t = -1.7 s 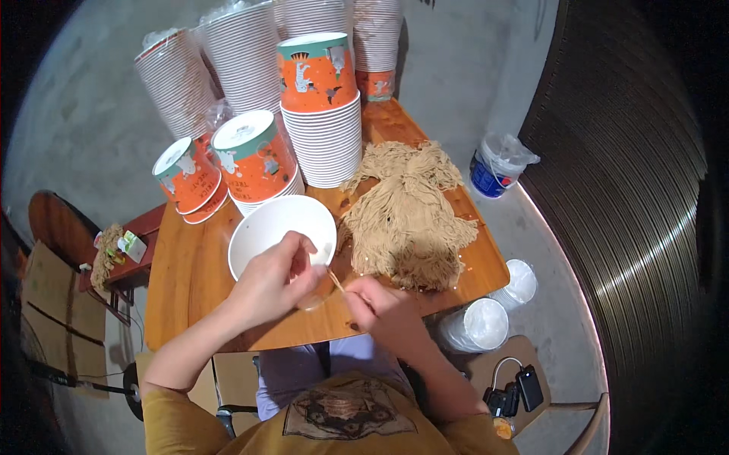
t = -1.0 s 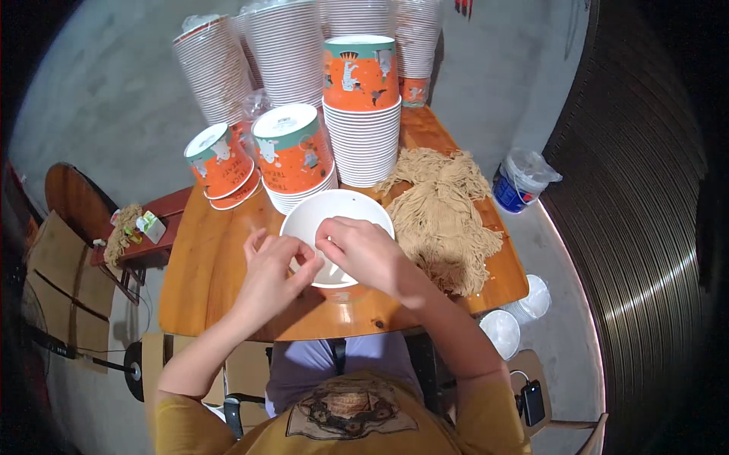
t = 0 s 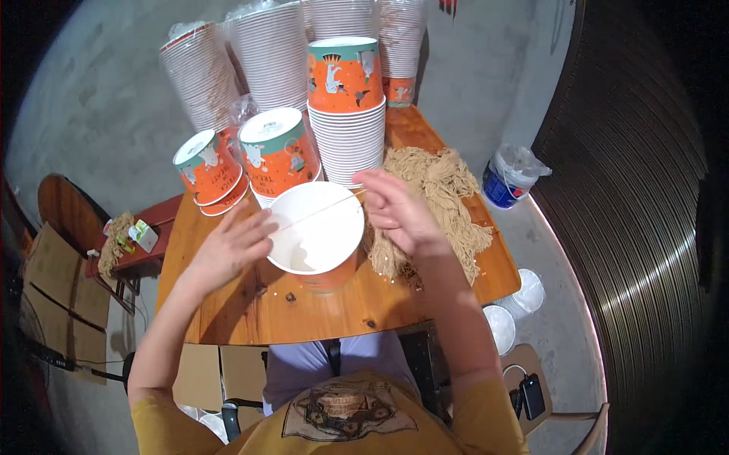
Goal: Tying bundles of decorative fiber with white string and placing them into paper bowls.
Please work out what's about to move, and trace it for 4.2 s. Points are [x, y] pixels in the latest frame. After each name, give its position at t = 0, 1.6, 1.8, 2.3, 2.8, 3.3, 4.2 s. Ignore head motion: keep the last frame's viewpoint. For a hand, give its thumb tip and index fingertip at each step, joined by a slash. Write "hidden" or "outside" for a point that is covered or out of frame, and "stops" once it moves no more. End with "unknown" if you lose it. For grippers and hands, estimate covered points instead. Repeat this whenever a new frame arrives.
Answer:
open orange paper bowl with white interior: [317, 234] [314, 228] [312, 228] [307, 229] [301, 229] [301, 231] [291, 232]
strand of tan twine: [326, 208] [363, 194] [350, 198] [342, 207] [331, 224] [332, 224] [326, 221]
left hand: [256, 251]/[262, 245] [345, 211]/[343, 206] [351, 204]/[347, 194] [329, 252]/[322, 233] [316, 280]/[321, 252] [314, 268]/[311, 257] [308, 251]/[314, 246]
right hand: [365, 181]/[356, 183] [386, 178]/[378, 172] [369, 199]/[359, 191] [357, 241]/[360, 240] [335, 273]/[340, 267] [333, 277]/[338, 269] [322, 262]/[327, 258]

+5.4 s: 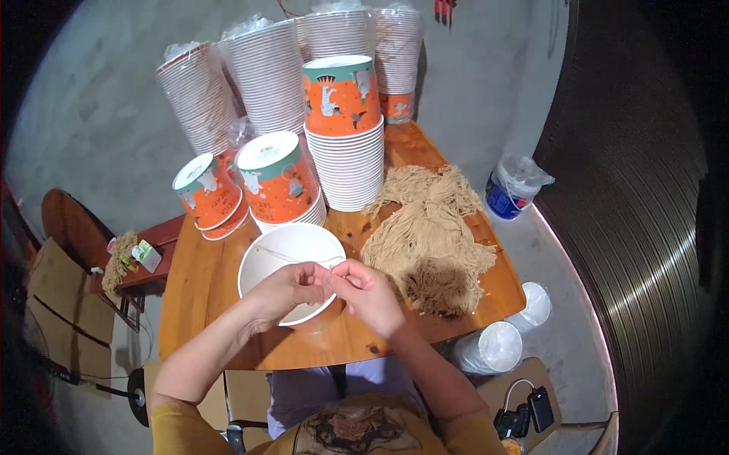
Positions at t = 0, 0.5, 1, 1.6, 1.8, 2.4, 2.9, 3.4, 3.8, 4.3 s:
strand of tan twine: [321, 262] [340, 266] [355, 245] [333, 290] [357, 268] [354, 268] [357, 274] [357, 273] [359, 273] [364, 272]
left hand: [329, 292]/[332, 280] [339, 275]/[343, 276] [353, 273]/[359, 278] [347, 272]/[355, 271] [347, 276]/[353, 268] [351, 289]/[351, 266] [347, 283]/[343, 282] [350, 287]/[348, 287] [350, 284]/[345, 282] [356, 279]/[350, 260]
right hand: [328, 279]/[327, 281] [347, 267]/[345, 264] [369, 254]/[367, 248] [349, 292]/[352, 287] [366, 279]/[366, 270] [358, 280]/[361, 275] [357, 280]/[362, 276] [358, 282]/[363, 276] [359, 285]/[366, 278] [365, 282]/[372, 279]

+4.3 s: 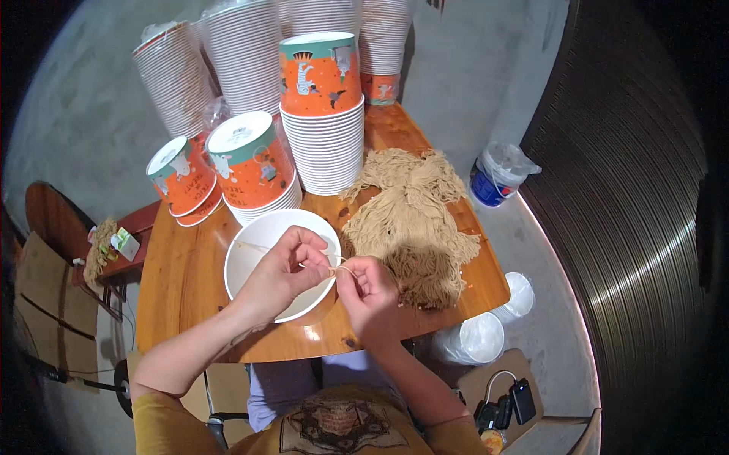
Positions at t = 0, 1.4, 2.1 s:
left hand: [328, 270]/[322, 250] [322, 273]/[323, 269] [331, 275]/[323, 276]

